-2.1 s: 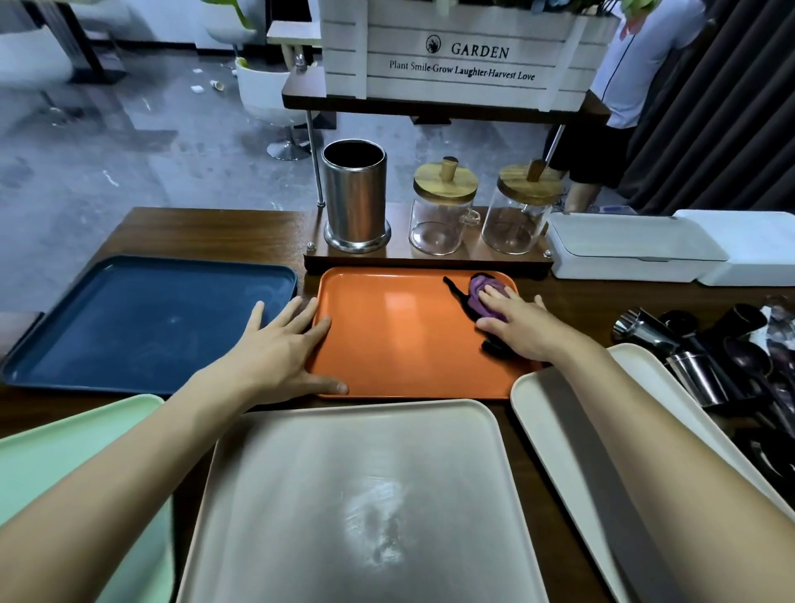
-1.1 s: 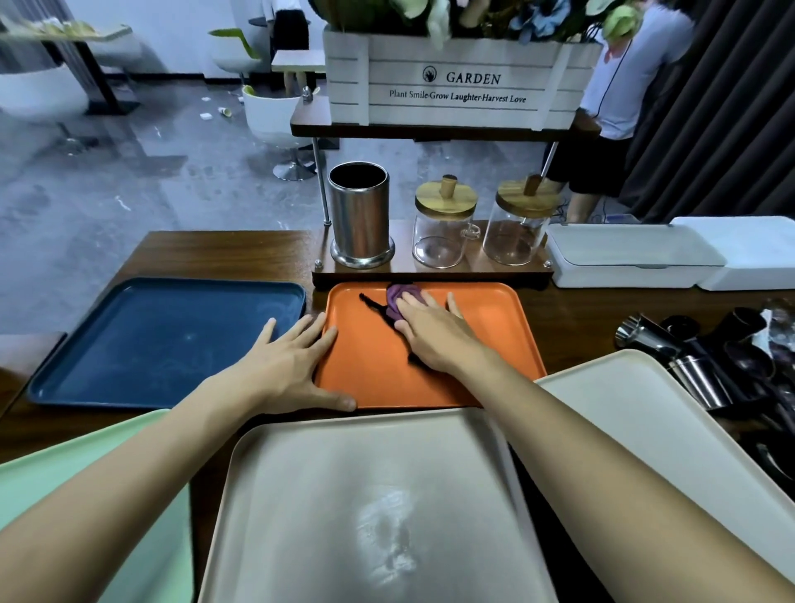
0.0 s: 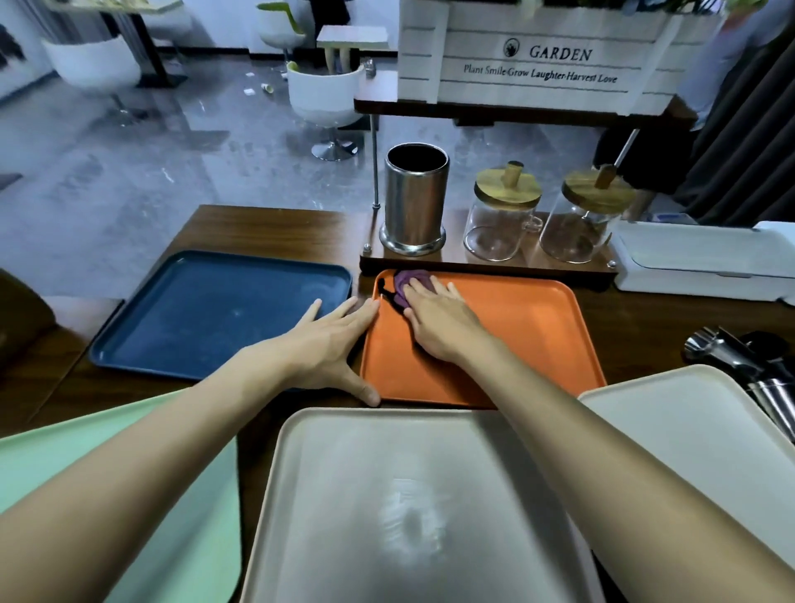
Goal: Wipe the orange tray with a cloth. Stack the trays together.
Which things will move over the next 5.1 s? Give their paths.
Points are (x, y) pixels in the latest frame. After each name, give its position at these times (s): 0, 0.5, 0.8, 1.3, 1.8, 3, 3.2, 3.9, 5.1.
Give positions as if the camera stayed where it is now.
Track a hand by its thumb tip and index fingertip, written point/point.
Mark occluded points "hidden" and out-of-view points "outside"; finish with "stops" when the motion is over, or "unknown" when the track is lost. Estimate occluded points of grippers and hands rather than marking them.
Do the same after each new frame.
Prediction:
purple and black cloth: (409, 286) (383, 337) (405, 339) (525, 297) (491, 317) (598, 314) stops
dark blue tray: (224, 313) (224, 313) (224, 313) (224, 313) (224, 313) (224, 313) (224, 313) (222, 317) (238, 250)
left hand: (380, 401)/(378, 296) (383, 401)/(374, 286) (381, 401)/(386, 316) (379, 402)/(383, 317) (381, 400)/(383, 316) (197, 419)/(146, 336) (194, 378)/(161, 298) (161, 374)/(140, 304) (182, 294)/(162, 235)
right hand: (407, 307)/(406, 284) (386, 361)/(370, 332) (411, 366)/(399, 337) (516, 317)/(521, 300) (504, 350)/(495, 335) (328, 375)/(325, 316) (252, 356)/(278, 301) (234, 373)/(273, 322) (266, 298)/(313, 240)

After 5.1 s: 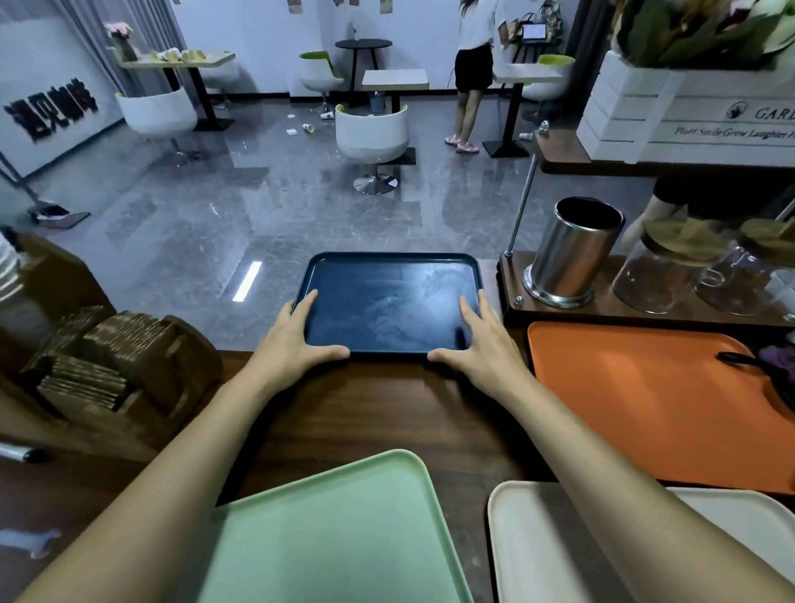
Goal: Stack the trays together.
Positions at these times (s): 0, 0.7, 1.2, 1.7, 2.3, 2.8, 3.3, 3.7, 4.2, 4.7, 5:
light green tray: (333, 547) (333, 547) (333, 547) (333, 547) (286, 559) (291, 520) (298, 513) (382, 403) (393, 313) (397, 287) (396, 286)
left hand: (354, 351)/(315, 288) (358, 332)/(318, 278) (354, 339)/(312, 280) (367, 565)/(329, 459) outside outside/(155, 599) outside (348, 551)/(284, 429) (338, 381)/(306, 293) (341, 332)/(321, 267) (342, 329)/(324, 267)
right hand: (428, 354)/(464, 293) (426, 332)/(475, 283) (424, 364)/(455, 311) (424, 593)/(427, 473) outside/(403, 529) outside/(414, 472) outside/(420, 448) (469, 495)/(494, 372) (446, 372)/(482, 293) (437, 332)/(473, 270) (435, 330)/(465, 277)

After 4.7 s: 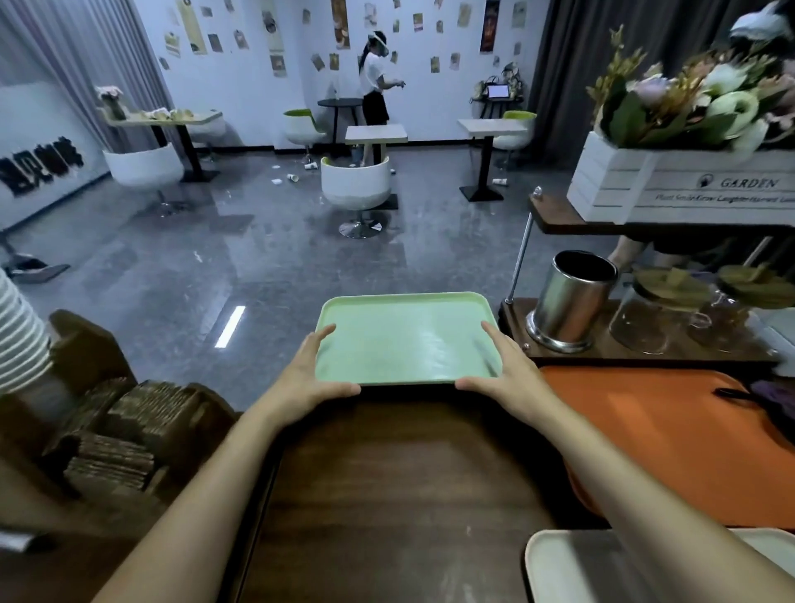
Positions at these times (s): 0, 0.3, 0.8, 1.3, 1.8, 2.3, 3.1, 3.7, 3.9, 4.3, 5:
beige tray: (652, 574) (652, 574) (652, 574) (652, 574) (652, 574) (652, 574) outside outside (561, 588) (410, 409) (405, 335)
left hand: (360, 389)/(336, 324) (360, 385)/(338, 323) (364, 389)/(338, 328) (371, 386)/(331, 328) (419, 434)/(371, 358) outside/(585, 577) outside outside outside (384, 529)/(323, 418) (361, 378)/(327, 323)
right hand: (454, 384)/(482, 321) (451, 381)/(474, 327) (447, 384)/(479, 331) (449, 385)/(487, 337) (493, 427)/(511, 361) outside/(760, 569) outside outside outside/(784, 586) (508, 508)/(529, 382) (448, 377)/(478, 311)

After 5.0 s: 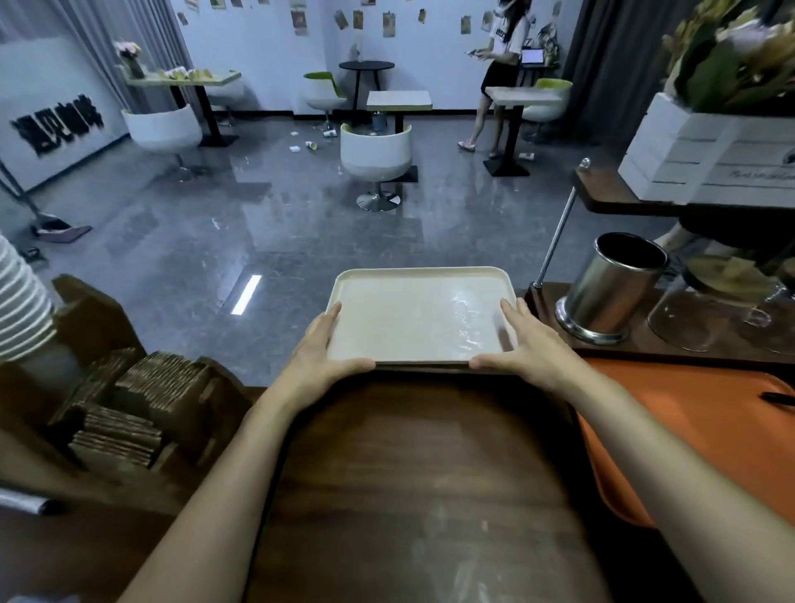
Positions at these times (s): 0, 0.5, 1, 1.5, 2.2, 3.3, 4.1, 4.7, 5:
orange tray: (702, 435) (702, 435) (702, 435) (702, 435) (702, 435) (620, 469) (628, 482) (542, 471) (456, 395)
left hand: (375, 360)/(341, 300) (381, 363)/(341, 302) (383, 366)/(342, 304) (428, 382)/(381, 305) (681, 502)/(627, 432) (611, 553)/(514, 454) outside/(521, 457) outside/(424, 461) (424, 496)/(347, 378)
right hand: (468, 364)/(503, 294) (469, 371)/(506, 306) (467, 372)/(508, 312) (498, 410)/(529, 344) outside (769, 588)/(773, 480) outside/(770, 481) outside/(685, 443) (541, 489)/(572, 371)

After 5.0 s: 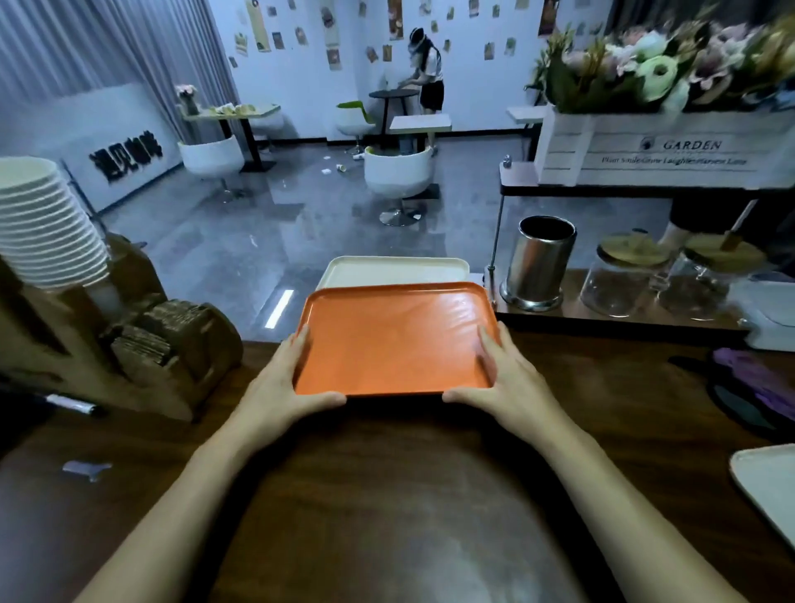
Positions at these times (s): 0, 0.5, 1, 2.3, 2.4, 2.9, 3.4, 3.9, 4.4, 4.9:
orange tray: (396, 339) (387, 284) (391, 291) stops
beige tray: (769, 485) (769, 485) (769, 485) (769, 485) (769, 485) (769, 485) (769, 485) (769, 485) outside (779, 589)
left hand: (350, 395)/(306, 316) (342, 319)/(322, 265) (345, 319)/(327, 272) (351, 332)/(321, 277) (351, 333)/(319, 276) (389, 353)/(368, 286) (603, 485)/(575, 381) outside outside (695, 602)/(676, 505)
right hand: (441, 397)/(483, 318) (414, 321)/(456, 272) (413, 326)/(453, 278) (419, 332)/(462, 283) (419, 332)/(463, 284) (442, 361)/(479, 315) (602, 448)/(629, 385) outside outside outside/(735, 514)

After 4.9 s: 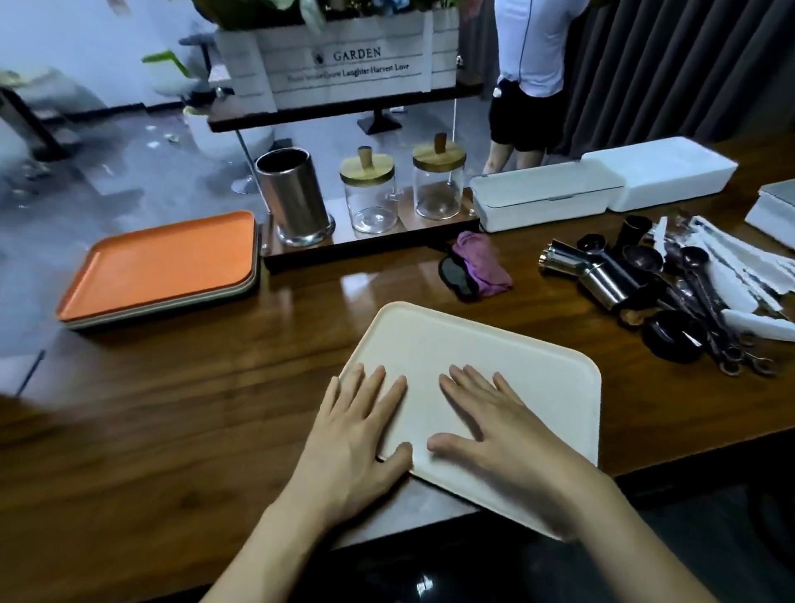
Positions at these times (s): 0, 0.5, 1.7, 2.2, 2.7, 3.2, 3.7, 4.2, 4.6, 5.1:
beige tray: (478, 408) (417, 389) (426, 390) (424, 390) (298, 361) (118, 333) (111, 269) (140, 255) stops
left hand: (406, 442)/(401, 375) (384, 437)/(349, 379) (379, 423)/(311, 386) (381, 460)/(328, 385) (234, 444)/(167, 348) (56, 413)/outside (59, 327)/(40, 282) (81, 301)/(76, 267) (86, 303)/(70, 265) (93, 305)/(69, 266)
right hand: (428, 434)/(437, 366) (408, 423)/(411, 366) (495, 403)/(527, 345) (494, 449)/(530, 347) (357, 431)/(398, 312) (184, 380)/(228, 285) (162, 303)/(185, 227) (184, 281)/(219, 238) (182, 285)/(234, 250) (185, 287)/(234, 255)

